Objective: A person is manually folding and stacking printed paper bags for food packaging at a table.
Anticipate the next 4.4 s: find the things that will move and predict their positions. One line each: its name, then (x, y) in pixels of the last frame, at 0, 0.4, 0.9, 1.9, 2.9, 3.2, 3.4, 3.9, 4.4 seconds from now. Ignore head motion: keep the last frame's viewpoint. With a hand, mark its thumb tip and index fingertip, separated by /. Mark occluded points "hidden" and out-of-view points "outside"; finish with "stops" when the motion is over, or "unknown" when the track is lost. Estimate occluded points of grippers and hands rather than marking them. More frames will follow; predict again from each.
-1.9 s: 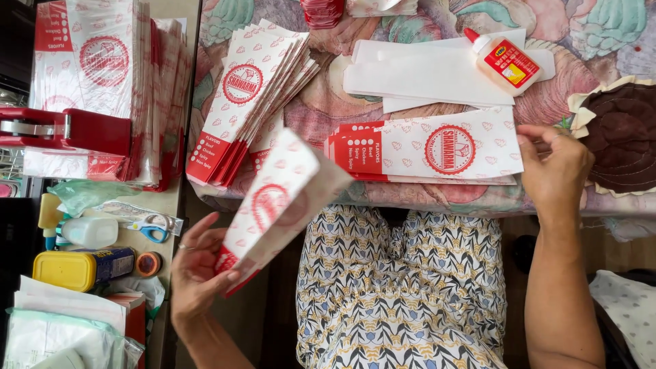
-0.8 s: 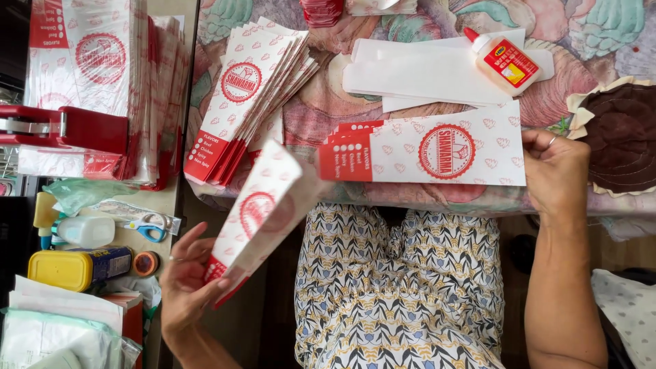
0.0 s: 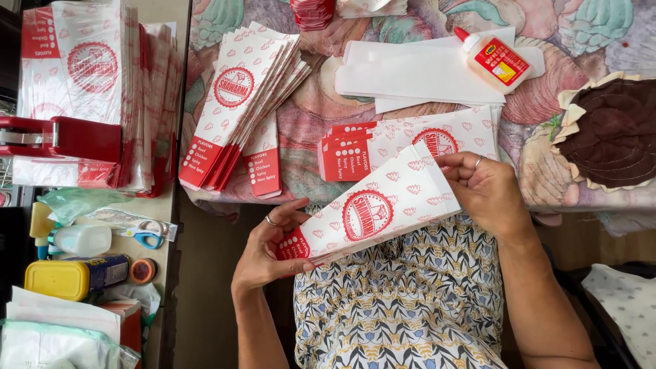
bunch of printed shawarma bags: (369, 210) (271, 212) (351, 215) (285, 212) (283, 200) (288, 198) (297, 193) (331, 194) (363, 214)
printed shawarma bag: hidden hidden hidden hidden (372, 165) (403, 148) (415, 137) (419, 144) (403, 140)
left hand: (313, 272)/(303, 204) (241, 273)/(216, 222) (303, 275)/(289, 207) (254, 272)/(229, 220) (244, 266)/(221, 218) (245, 265)/(223, 215) (251, 262)/(232, 210) (281, 255)/(269, 205) (314, 271)/(303, 208)
right hand: (438, 182)/(431, 165) (497, 133)/(507, 122) (412, 189)/(416, 168) (489, 135)/(497, 123) (390, 196)/(385, 162) (429, 175)/(429, 161) (452, 157)/(455, 146) (487, 139)/(514, 115) (418, 182)/(422, 170)

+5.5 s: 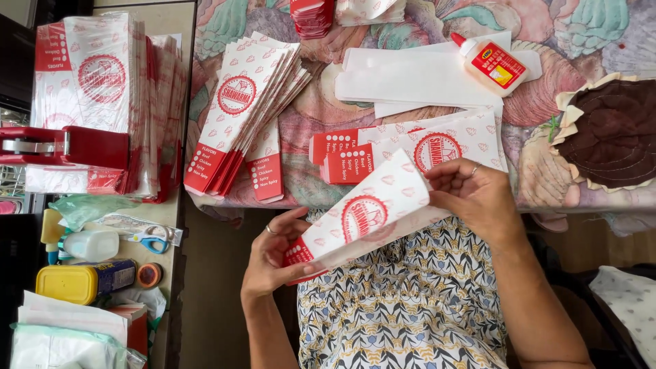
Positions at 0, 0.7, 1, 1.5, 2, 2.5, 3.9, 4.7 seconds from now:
bunch of printed shawarma bags: (361, 218) (265, 218) (283, 214) (409, 164) (419, 147) (420, 152) (406, 152) (406, 152)
bunch of printed shawarma bags: (231, 113) (231, 113) (231, 113) (231, 113) (231, 113) (231, 113) (226, 113) (377, 196)
left hand: (312, 265)/(304, 211) (235, 280)/(205, 232) (243, 281)/(218, 223) (350, 205)/(354, 141) (376, 199)/(383, 114) (357, 182)/(377, 129) (246, 139)/(206, 129) (344, 241)/(333, 166)
right hand: (426, 200)/(428, 176) (502, 138)/(515, 130) (513, 134)/(511, 132) (476, 149)/(475, 142) (444, 196)/(446, 114) (447, 184)/(422, 121) (435, 182)/(459, 141) (439, 175)/(449, 161)

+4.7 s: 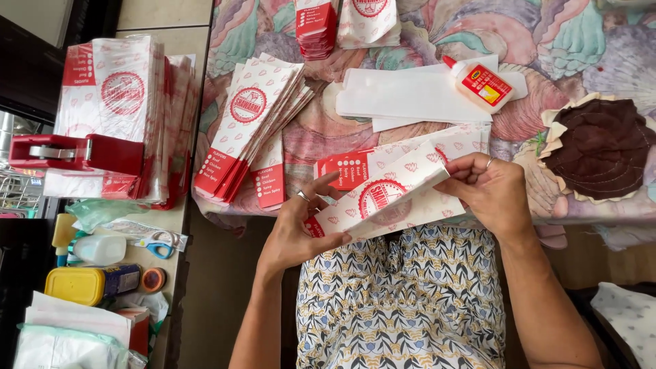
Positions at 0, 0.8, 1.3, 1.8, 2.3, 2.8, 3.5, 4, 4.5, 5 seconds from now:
bunch of printed shawarma bags: (377, 201) (377, 211) (242, 217) (367, 215) (328, 217) (330, 219) (364, 217) (268, 225) (353, 221) (325, 222)
printed shawarma bag: hidden hidden hidden hidden (416, 186) (411, 156) (411, 156) hidden hidden hidden
printed shawarma bag: hidden hidden hidden hidden hidden hidden hidden (405, 159) (382, 153) (382, 153)
left hand: (346, 243)/(336, 173) (344, 256)/(331, 183) (227, 264)/(184, 214) (335, 254)/(320, 190) (308, 262)/(280, 195) (308, 270)/(276, 199) (335, 269)/(314, 196) (252, 272)/(217, 221) (325, 265)/(305, 199) (304, 264)/(280, 205)
right hand: (436, 183)/(445, 170) (436, 184)/(438, 177) (488, 156)/(493, 145) (422, 203)/(424, 183) (476, 160)/(481, 146) (462, 161)/(464, 156) (429, 191)/(425, 183) (485, 146)/(490, 140) (417, 212)/(418, 187) (451, 172)/(455, 151)

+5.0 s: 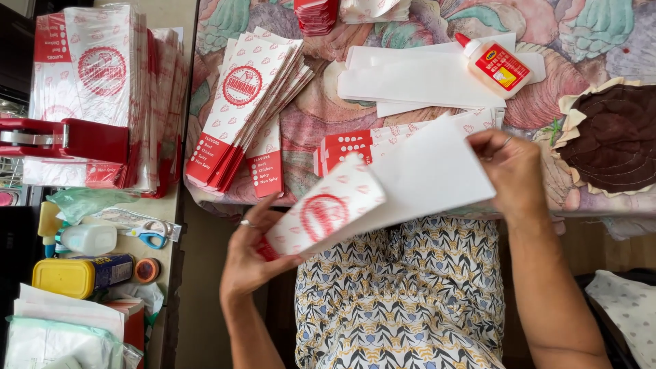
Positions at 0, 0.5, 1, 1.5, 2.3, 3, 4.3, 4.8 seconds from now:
bunch of printed shawarma bags: (324, 215) (276, 218) (366, 208) (338, 212) (417, 140) (420, 161) (422, 149) (416, 151)
plain white paper bag: (415, 179) (412, 80) stops
printed shawarma bag: hidden hidden hidden (402, 185) (652, 125) hidden hidden hidden
left hand: (302, 259)/(276, 196) (256, 265)/(220, 210) (340, 260)/(321, 183) (318, 252)/(298, 188) (383, 193)/(390, 119) (381, 215)/(385, 132) (356, 192)/(342, 111) (384, 199)/(390, 142)
right hand: (459, 162)/(464, 140) (521, 86)/(526, 74) (422, 183)/(423, 172) (461, 153)/(461, 142) (596, 151)/(609, 134) (493, 154)/(503, 127) (495, 141)/(502, 134) (496, 95)/(517, 45)

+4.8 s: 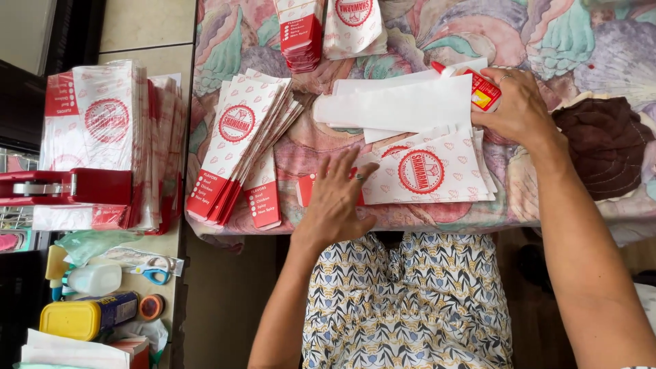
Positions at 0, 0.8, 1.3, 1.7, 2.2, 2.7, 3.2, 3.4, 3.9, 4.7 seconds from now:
bunch of printed shawarma bags: (231, 140) (229, 139) (242, 144) (350, 194) (371, 207) (233, 237) (361, 231) (363, 228) (293, 240) (357, 237)
glue bottle with red cap: (478, 89) (458, 94) stops
printed shawarma bag: hidden hidden hidden hidden hidden hidden hidden hidden (406, 189) (396, 169)
left hand: (376, 221)/(376, 167) (244, 162)/(196, 139) (230, 178)/(181, 141) (321, 243)/(293, 176) (335, 262)/(315, 195) (208, 297)/(163, 250) (325, 279)/(305, 216) (330, 280)/(311, 215) (266, 293)/(238, 237) (323, 286)/(304, 221)
right hand: (472, 116)/(486, 70) (476, 103)/(491, 78) (477, 117)/(482, 99) (415, 172)/(422, 150) (439, 183)/(434, 160) (478, 166)/(479, 158) (419, 208)/(422, 193) (432, 203)/(429, 185) (465, 168)/(469, 150) (420, 210)/(417, 193)

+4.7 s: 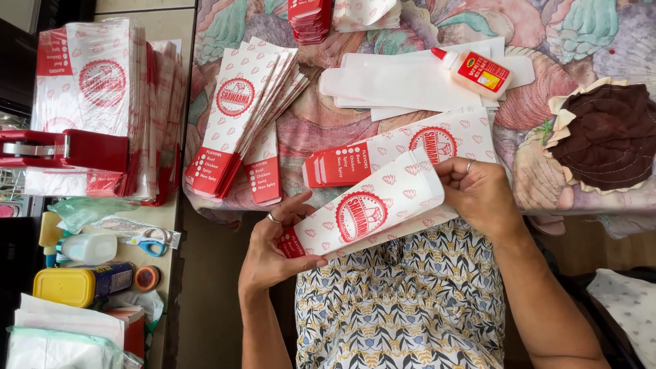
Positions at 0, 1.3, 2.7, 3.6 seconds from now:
bunch of printed shawarma bags: (361, 215) (364, 215) (333, 225) (360, 218)
printed shawarma bag: hidden hidden (398, 204) (406, 149)
left hand: (325, 262)/(307, 197) (327, 265)/(309, 196) (304, 268)/(287, 205) (327, 269)/(309, 200)
right hand: (427, 191)/(425, 174) (432, 188)/(428, 165) (445, 169)/(448, 156) (420, 195)/(423, 182)

